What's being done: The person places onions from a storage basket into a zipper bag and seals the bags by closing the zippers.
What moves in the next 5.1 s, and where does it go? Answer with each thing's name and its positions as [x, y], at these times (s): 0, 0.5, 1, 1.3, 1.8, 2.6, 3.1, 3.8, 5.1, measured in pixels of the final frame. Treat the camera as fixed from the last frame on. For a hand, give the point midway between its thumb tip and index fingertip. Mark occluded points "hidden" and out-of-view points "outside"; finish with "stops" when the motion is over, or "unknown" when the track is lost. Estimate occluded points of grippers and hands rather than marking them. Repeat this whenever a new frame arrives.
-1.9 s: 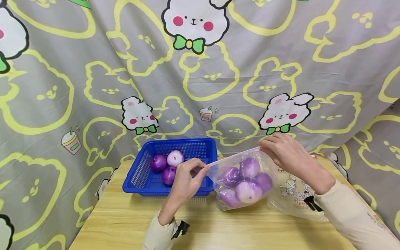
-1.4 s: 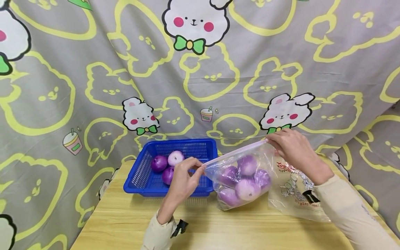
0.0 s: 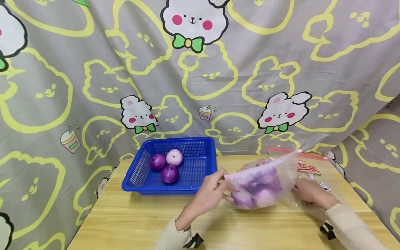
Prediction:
pink-zipper bag filled with onions: [261, 184] [278, 182] [281, 174] [289, 173] stops
red-zipper Toy Story bag: hidden [329, 161] [303, 155] [274, 174] [249, 181] [240, 174] [245, 187] [240, 185] [240, 181]
left hand: [232, 184] [253, 209] [261, 201] [252, 172] [233, 166] [237, 194] [255, 198] [235, 182] [237, 206]

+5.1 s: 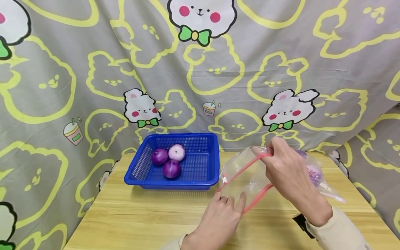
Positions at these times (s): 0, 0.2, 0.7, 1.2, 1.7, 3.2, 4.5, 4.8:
red-zipper Toy Story bag: [246, 178] [237, 174] [229, 171] [237, 162] [245, 161] [258, 167] [252, 164] [249, 168]
left hand: [241, 203] [239, 200] [237, 202] [235, 192] [242, 191] [240, 171] [226, 161] [221, 162]
right hand: [267, 154] [250, 156] [256, 165] [263, 168] [274, 175] [287, 165] [283, 163] [273, 165]

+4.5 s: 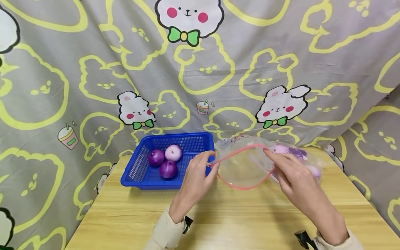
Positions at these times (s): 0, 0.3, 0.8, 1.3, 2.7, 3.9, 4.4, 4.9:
purple onion: [168, 169] [168, 169] [169, 169] [170, 168] [172, 160] [189, 160] [203, 166] [229, 178]
left hand: [218, 159] [213, 160] [184, 159] [169, 165] [173, 159] [191, 163] [205, 170] [232, 186]
right hand: [272, 160] [264, 161] [259, 157] stops

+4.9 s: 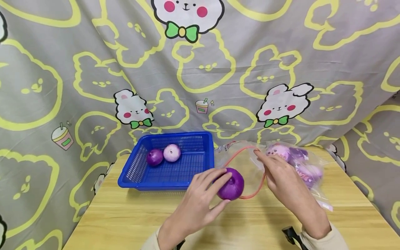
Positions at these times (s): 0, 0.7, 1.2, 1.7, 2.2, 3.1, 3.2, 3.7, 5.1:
purple onion: [229, 184] [239, 188] [229, 164] stops
left hand: [232, 190] [245, 194] [239, 196] [216, 182] [199, 169] [172, 162] [169, 162] [160, 159] [153, 158]

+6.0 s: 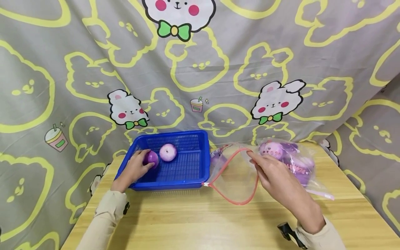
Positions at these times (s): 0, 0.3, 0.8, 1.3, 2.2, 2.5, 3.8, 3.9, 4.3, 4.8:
purple onion: [150, 160] [155, 161] [163, 158] [170, 159] [191, 170] [203, 178] [236, 189] [236, 190] [238, 190] [229, 172]
left hand: [151, 158] [156, 158] [163, 158] [172, 160] [193, 172] [206, 182] [242, 196] [243, 197] [243, 197] [241, 200]

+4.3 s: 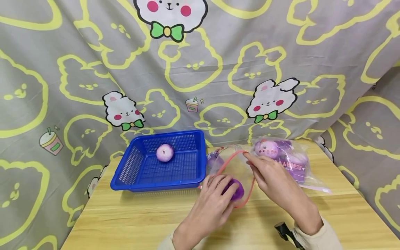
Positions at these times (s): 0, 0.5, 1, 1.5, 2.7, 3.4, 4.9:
red-zipper Toy Story bag: [231, 171] [230, 172] [231, 175] [228, 175] [225, 176] [225, 179] [224, 180]
purple onion: [233, 190] [223, 173] stops
left hand: [238, 196] [236, 199] [218, 185] [194, 169] [163, 150] [167, 155] [166, 158]
right hand: [248, 160] [248, 161] [247, 161] [245, 162] [244, 164] [244, 167] [243, 168]

